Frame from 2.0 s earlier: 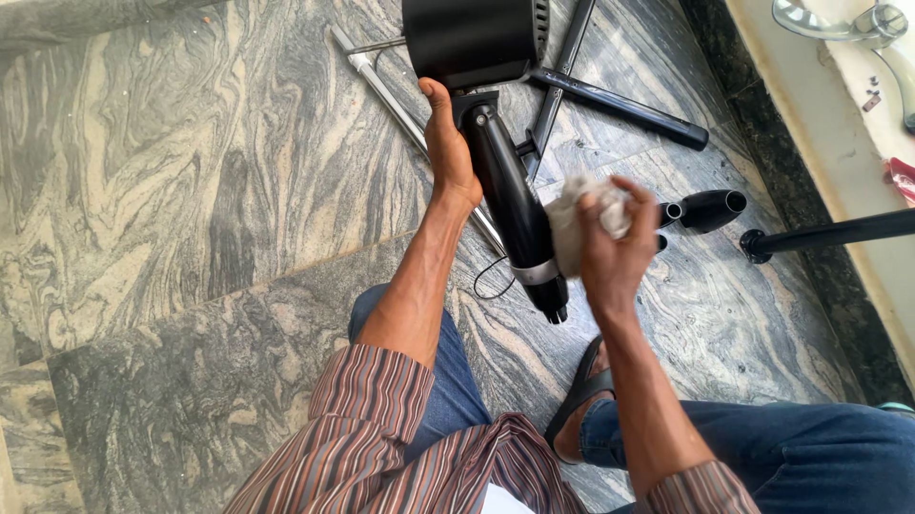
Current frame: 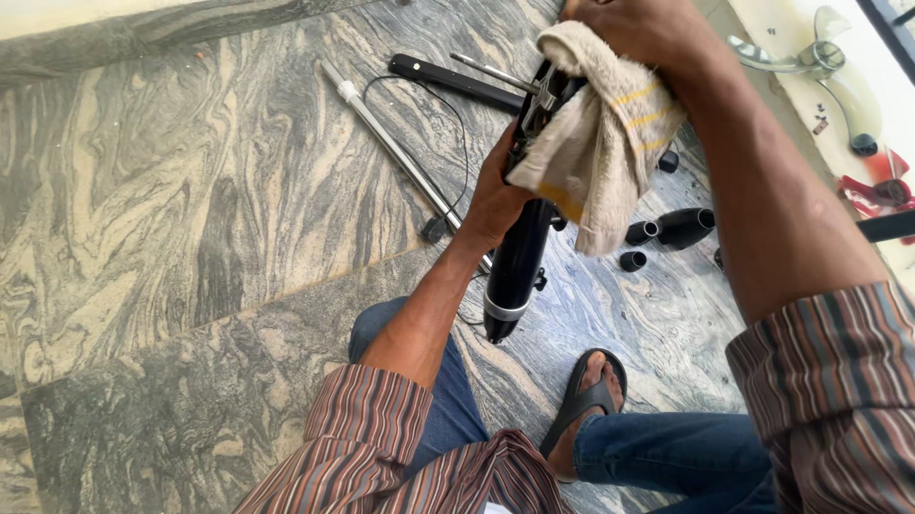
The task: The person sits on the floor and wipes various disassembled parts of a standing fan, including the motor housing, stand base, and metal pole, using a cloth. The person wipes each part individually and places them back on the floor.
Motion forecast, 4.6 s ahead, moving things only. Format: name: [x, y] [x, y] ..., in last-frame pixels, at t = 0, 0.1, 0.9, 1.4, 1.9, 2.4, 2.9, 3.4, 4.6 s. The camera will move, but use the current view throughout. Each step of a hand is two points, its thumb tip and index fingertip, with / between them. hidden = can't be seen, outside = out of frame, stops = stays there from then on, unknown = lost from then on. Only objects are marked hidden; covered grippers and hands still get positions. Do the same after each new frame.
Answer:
black fan motor housing with neck: [532, 186] [525, 212] [523, 201] [519, 173] [534, 156] [539, 143] [520, 197] [516, 200] [527, 152]
beige cloth with yellow stripes: [600, 136] [568, 162] [586, 127] [556, 102] [601, 137] [558, 186] [530, 105] [596, 165] [637, 143]
left hand: [550, 172]/[542, 115] [549, 178]/[532, 112] [538, 198]/[543, 170] [515, 160]/[525, 145] [533, 178]/[529, 127] [530, 150]/[514, 103] [539, 164]/[511, 105] [539, 217]/[545, 142] [512, 139]/[491, 90]
right hand: [565, 4]/[570, 11] [563, 27]/[569, 14] [555, 29]/[540, 21] [514, 129]/[525, 78] [645, 49]/[624, 39] [617, 126]/[587, 146] [530, 94]/[564, 37] [584, 60]/[551, 73] [746, 97]/[706, 78]

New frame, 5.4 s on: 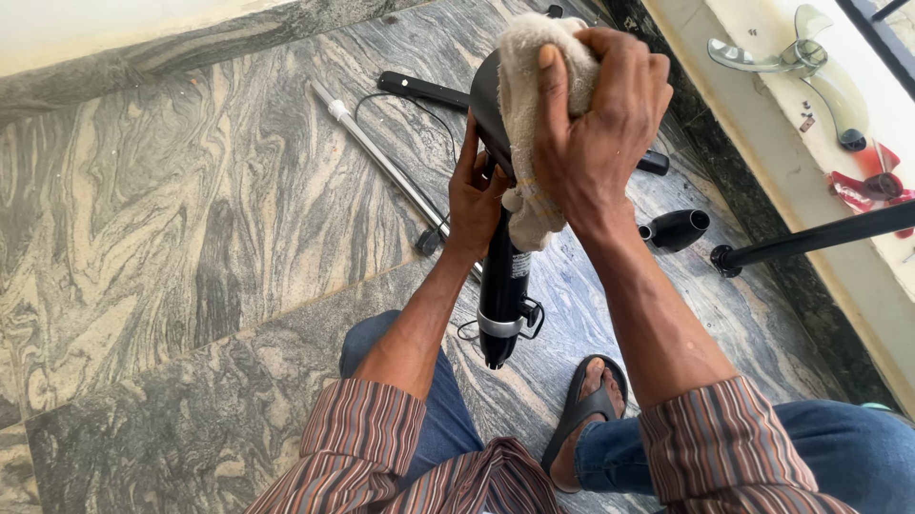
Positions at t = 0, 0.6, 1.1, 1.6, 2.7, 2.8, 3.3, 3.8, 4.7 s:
beige cloth with yellow stripes: [536, 121] [621, 114] [606, 137] [571, 135] [606, 178] [603, 174] [592, 165] [581, 176] [567, 157]
left hand: [510, 165]/[473, 114] [497, 162]/[467, 110] [506, 166]/[472, 112] [506, 170]/[469, 118] [494, 186]/[484, 126] [492, 183]/[482, 124] [499, 173]/[462, 119] [502, 176]/[442, 119] [511, 170]/[524, 162]
right hand: [551, 55]/[581, 48] [684, 22]/outside [666, 60]/[631, 46] [583, 82]/[585, 69] [569, 105]/[595, 92] [570, 101]/[596, 93] [594, 113]/[593, 83] [579, 111]/[600, 98] [586, 121]/[586, 93]

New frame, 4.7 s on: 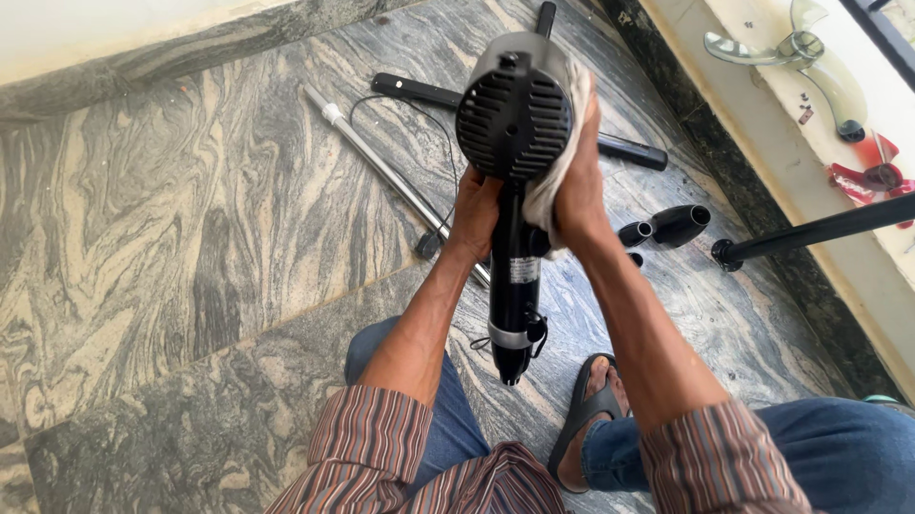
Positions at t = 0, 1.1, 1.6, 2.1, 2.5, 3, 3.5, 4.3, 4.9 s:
black fan motor housing with neck: [515, 171] [510, 163] [508, 173] [489, 159] [490, 125] [507, 157] [500, 125] [441, 144] [422, 146]
beige cloth with yellow stripes: [560, 150] [568, 185] [546, 194] [554, 236] [499, 205] [542, 208] [519, 159] [532, 233] [506, 204]
left hand: [503, 164]/[517, 156] [491, 152]/[519, 148] [499, 152]/[522, 145] [453, 140]/[494, 120] [472, 139]/[474, 106] [459, 128]/[509, 128] [485, 141]/[509, 119] [430, 147]/[433, 101] [406, 147]/[427, 121]
right hand: [580, 113]/[578, 84] [587, 142]/[597, 126] [547, 176]/[549, 161] [556, 211]/[547, 190] [524, 175]/[556, 135] [532, 172]/[537, 163] [565, 162]/[581, 117] [527, 270]/[531, 225] [509, 231]/[496, 189]

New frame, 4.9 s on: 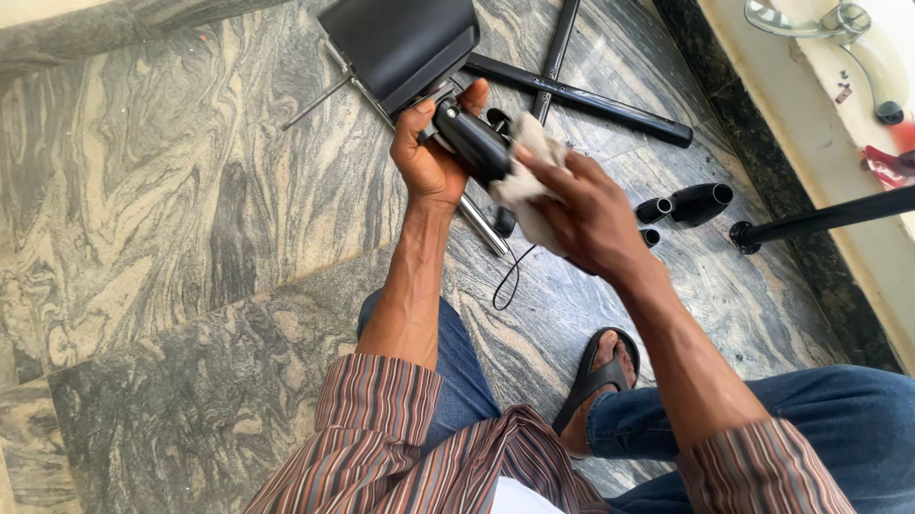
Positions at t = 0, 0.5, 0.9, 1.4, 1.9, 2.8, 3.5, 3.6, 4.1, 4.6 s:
black fan motor housing with neck: [446, 107] [475, 123] [511, 130] [523, 148] [501, 148] [453, 112] [475, 128] [479, 125] [459, 127] [436, 121]
beige cloth with yellow stripes: [529, 174] [541, 203] [541, 172] [615, 177] [547, 284] [642, 208] [569, 256] [570, 290] [626, 238] [678, 120]
left hand: [430, 107]/[453, 81] [446, 105]/[502, 72] [515, 108]/[520, 96] [516, 140]/[540, 119] [492, 136]/[525, 111] [476, 103]/[484, 93] [485, 121]/[498, 58] [494, 122]/[505, 56] [474, 94]/[478, 63] [456, 112]/[437, 49]
right hand: [529, 203]/[520, 158] [516, 146]/[518, 136] [542, 144]/[555, 153] [658, 128]/[609, 125] [535, 262]/[533, 222] [637, 189]/[641, 169] [548, 214]/[536, 237] [570, 239]/[544, 255] [601, 242]/[593, 211] [751, 115]/[703, 89]

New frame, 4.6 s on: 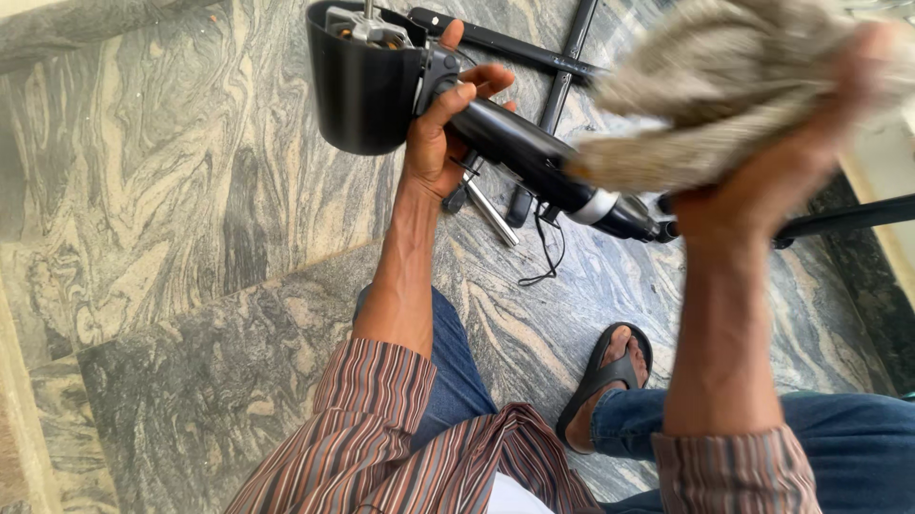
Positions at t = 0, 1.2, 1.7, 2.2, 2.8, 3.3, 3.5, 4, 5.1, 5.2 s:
black fan motor housing with neck: [450, 103] [473, 101] [507, 112] [455, 31] [505, 100] [521, 140] [508, 145] [507, 131] [418, 100] [410, 102]
beige cloth with yellow stripes: [708, 100] [505, 113] [599, 106] [471, 71] [563, 11] [594, 185] [582, 158] [564, 197] [624, 190] [611, 209]
left hand: [469, 93]/[453, 26] [539, 144]/[537, 106] [546, 142]/[550, 101] [534, 136]/[514, 91] [544, 135]/[528, 119] [545, 123]/[525, 75] [533, 124]/[511, 68] [517, 104]/[483, 65] [457, 106]/[437, 79] [448, 103]/[433, 72]
right hand: [791, 95]/[740, 65] [503, 160]/[519, 103] [623, 74]/[670, 40] [485, 134]/[472, 73] [547, 37]/outside [572, 207]/[602, 176] [572, 187]/[585, 147] [577, 168]/[570, 152] [654, 173]/[634, 161] [646, 182]/[618, 175]

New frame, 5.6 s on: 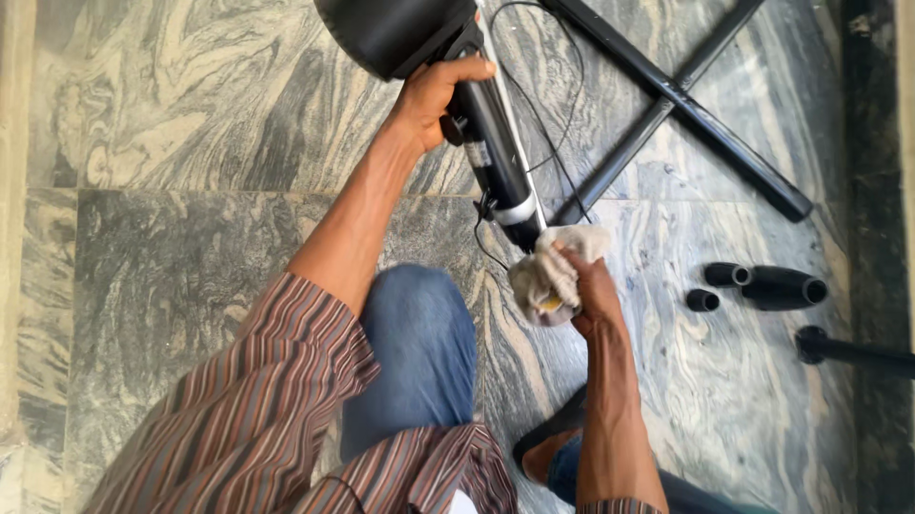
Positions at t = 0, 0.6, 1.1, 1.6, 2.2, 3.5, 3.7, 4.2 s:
black fan motor housing with neck: [450, 71] [387, 130] [362, 131] [388, 112] stops
beige cloth with yellow stripes: [550, 271] [454, 293] [429, 276] [511, 266] [539, 253] [672, 101] [690, 210] [486, 205]
silver metal pole: [509, 114] [509, 114] [509, 114] [509, 114] [509, 114] [500, 84] [516, 90] [516, 90]
left hand: [488, 69]/[485, 60] [406, 117]/[406, 123] [382, 125]/[376, 126] [416, 137]/[399, 124] [513, 148]/[483, 143] [507, 148]/[498, 124] [456, 153]/[443, 135] [422, 224]/[424, 217]
right hand: [562, 253]/[556, 244] [445, 275]/[463, 261] [417, 261]/[443, 246] [502, 245]/[507, 250] [538, 233]/[546, 234] [656, 84]/[670, 69] [667, 212]/[681, 192] [493, 193]/[485, 196]

